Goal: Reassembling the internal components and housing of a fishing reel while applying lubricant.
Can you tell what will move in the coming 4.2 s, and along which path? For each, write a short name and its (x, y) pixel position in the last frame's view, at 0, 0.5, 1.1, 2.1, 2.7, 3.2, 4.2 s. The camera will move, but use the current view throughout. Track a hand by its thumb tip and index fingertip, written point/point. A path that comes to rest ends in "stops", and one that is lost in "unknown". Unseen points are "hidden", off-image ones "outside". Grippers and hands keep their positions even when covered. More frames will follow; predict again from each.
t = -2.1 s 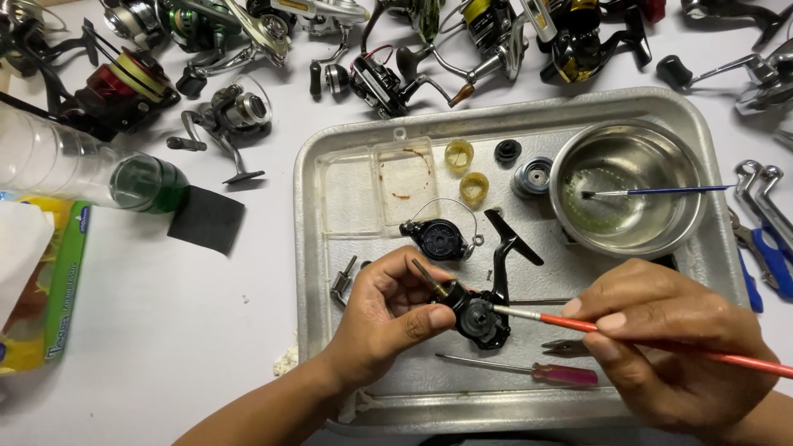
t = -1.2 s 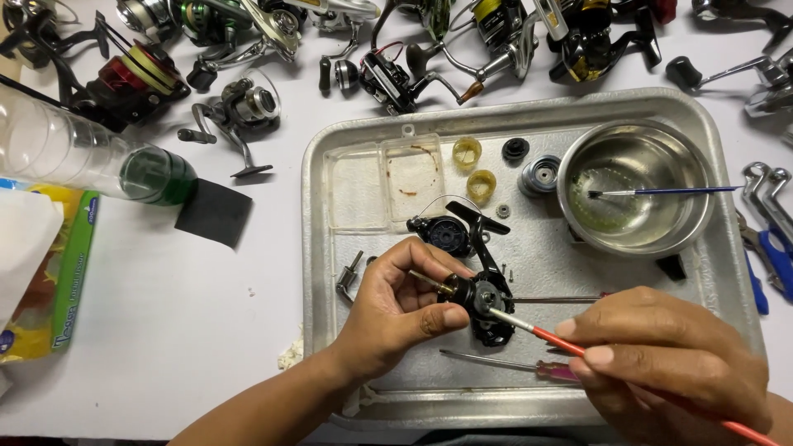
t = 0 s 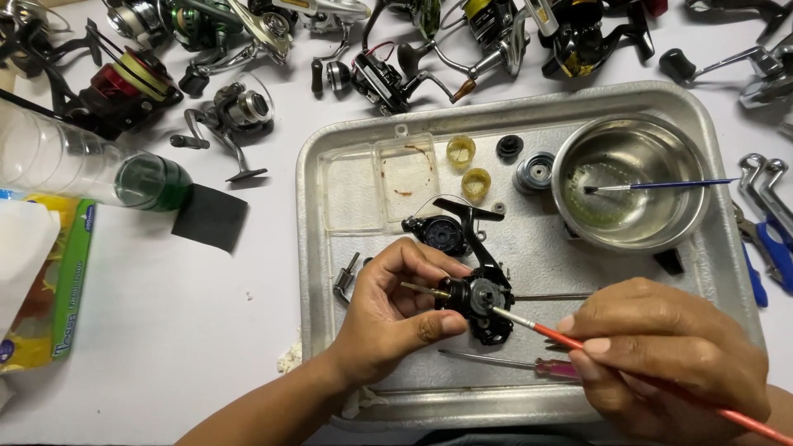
black fishing reel body: (484, 292) (488, 296) (488, 299) (492, 311) (485, 302) (485, 300) (489, 306)
red-handled paintbrush: (644, 378) (662, 330) (668, 328) (667, 310) (665, 325) (667, 335) (678, 332)
left hand: (461, 321)/(433, 284) (459, 321)/(439, 283) (464, 327)/(442, 287) (467, 335)/(448, 294) (452, 308)/(448, 282) (452, 305)/(449, 280) (462, 319)/(449, 285)
right hand: (576, 347)/(599, 347) (599, 319)/(603, 315) (600, 319)/(605, 312) (596, 308)/(603, 305) (596, 321)/(607, 316) (603, 330)/(608, 323) (598, 317)/(610, 310)

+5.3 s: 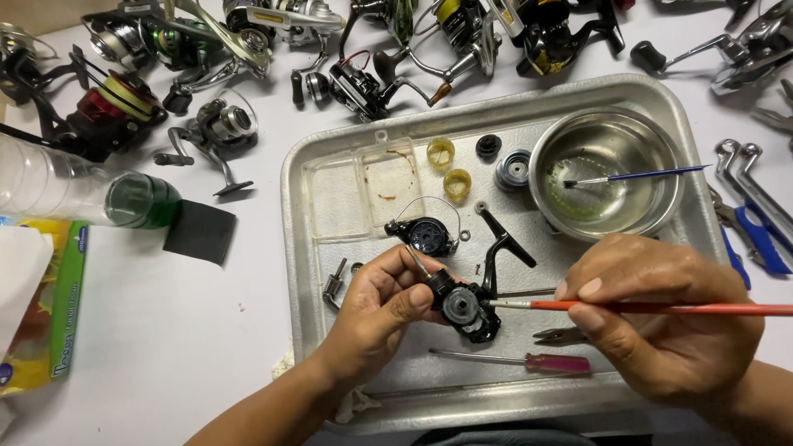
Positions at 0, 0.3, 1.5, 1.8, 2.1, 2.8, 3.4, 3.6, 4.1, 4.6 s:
red-handled paintbrush: (650, 307) (651, 320) (641, 290) (636, 301) (635, 305) (638, 307) (635, 344) (633, 358) (638, 353) (630, 369)
left hand: (426, 293)/(436, 274) (426, 292)/(436, 273) (429, 294)/(437, 278) (430, 297)/(434, 282) (430, 295)/(432, 281) (428, 296)/(429, 280) (444, 316)/(435, 284) (446, 321)/(435, 289) (447, 324)/(433, 292) (443, 314)/(430, 286)
right hand: (575, 308)/(591, 296) (572, 319)/(581, 308) (568, 297)/(582, 284) (560, 305)/(569, 296) (560, 306)/(570, 297) (567, 318)/(565, 307) (563, 330)/(571, 318) (553, 349)/(559, 335) (541, 335)/(554, 324) (548, 356)/(552, 346)

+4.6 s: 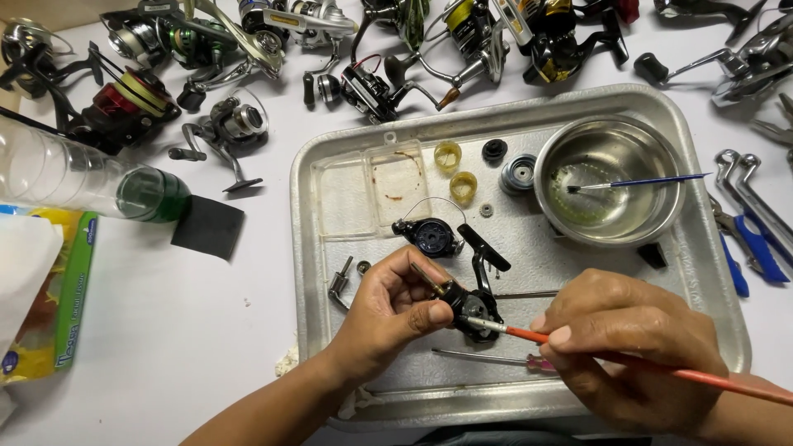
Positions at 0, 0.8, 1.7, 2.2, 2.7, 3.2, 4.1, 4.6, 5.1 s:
red-handled paintbrush: (634, 363) (634, 355) (640, 378) (639, 372) (649, 345) (656, 354) (652, 365) (655, 354) (653, 341)
right hand: (555, 350)/(558, 340) (551, 342)/(555, 329) (574, 365)/(580, 356) (571, 359)/(577, 351) (580, 326)/(592, 319) (581, 329)/(591, 322) (571, 339)/(584, 336) (570, 336)/(581, 327) (564, 327)/(577, 321)

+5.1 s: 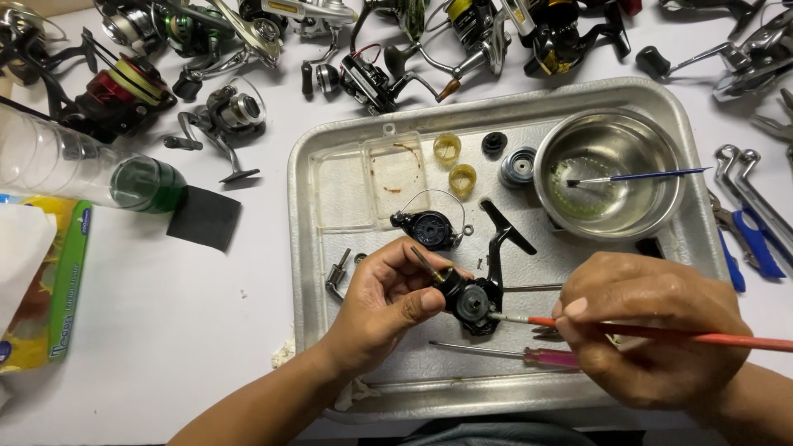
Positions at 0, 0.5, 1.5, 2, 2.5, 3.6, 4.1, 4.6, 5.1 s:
red-handled paintbrush: (650, 332) (651, 309) (645, 311) (647, 324) (660, 306) (661, 327) (656, 330) (650, 340) (650, 345)
right hand: (561, 319)/(575, 312) (574, 305)/(592, 297) (564, 314)/(574, 295) (572, 329)/(588, 310) (592, 304)/(617, 292) (578, 319)/(592, 311) (576, 323)/(587, 313) (570, 340)/(582, 328) (571, 338)/(585, 326)

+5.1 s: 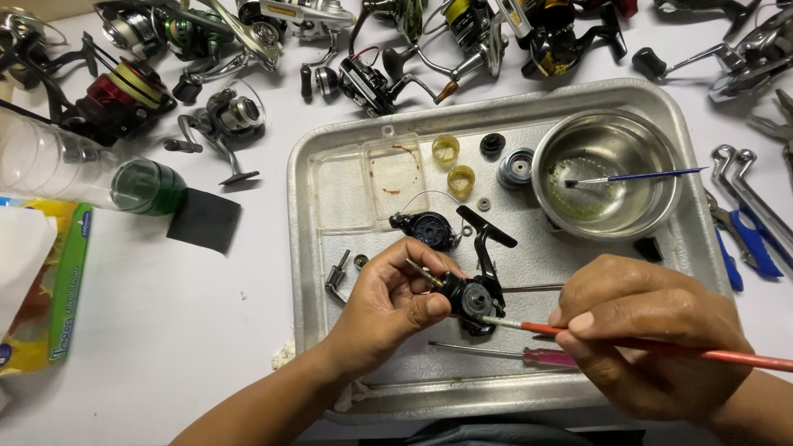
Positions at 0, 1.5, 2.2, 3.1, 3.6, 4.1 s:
black fishing reel body: (476, 296) (480, 304) (483, 310) (461, 295) (458, 312) (456, 320)
red-handled paintbrush: (647, 344) (661, 333) (664, 337) (651, 265) (625, 289) (613, 309)
left hand: (445, 303)/(436, 275) (446, 306)/(446, 277) (453, 315)/(450, 283) (424, 262)/(445, 252) (431, 265)/(432, 272) (436, 271)/(430, 276)
right hand: (569, 338)/(583, 326) (577, 327)/(580, 316) (559, 320)/(571, 313) (589, 290)/(615, 269) (563, 316)/(587, 285) (547, 337)/(575, 292)

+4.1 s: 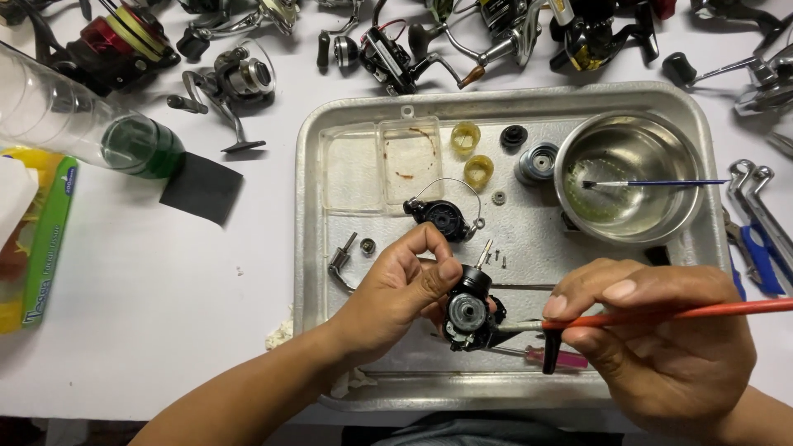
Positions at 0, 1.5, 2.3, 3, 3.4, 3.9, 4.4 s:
red-handled paintbrush: (654, 316) (651, 310) (648, 273) (648, 309) (648, 325) (645, 354) (657, 343)
right hand: (577, 339)/(617, 295) (555, 330)/(596, 311) (558, 299)/(598, 285) (549, 323)/(591, 307) (561, 336)/(612, 315) (549, 358)/(585, 345) (561, 342)/(594, 337)

